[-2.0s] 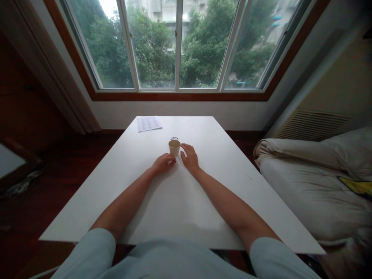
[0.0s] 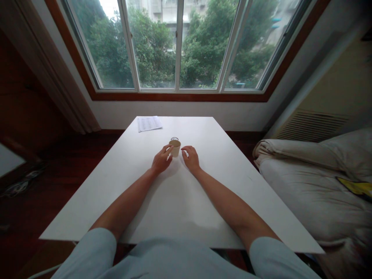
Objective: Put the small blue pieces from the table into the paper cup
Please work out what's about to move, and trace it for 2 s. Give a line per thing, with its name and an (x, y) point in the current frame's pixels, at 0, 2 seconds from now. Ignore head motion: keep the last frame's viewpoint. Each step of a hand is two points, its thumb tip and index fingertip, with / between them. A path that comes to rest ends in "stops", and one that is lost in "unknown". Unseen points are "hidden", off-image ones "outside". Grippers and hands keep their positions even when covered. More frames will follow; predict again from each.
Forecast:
brown paper cup: (175, 148) (196, 143)
left hand: (171, 156)/(174, 147) (170, 161)/(172, 156)
right hand: (184, 151)/(181, 150) (197, 146)/(202, 142)

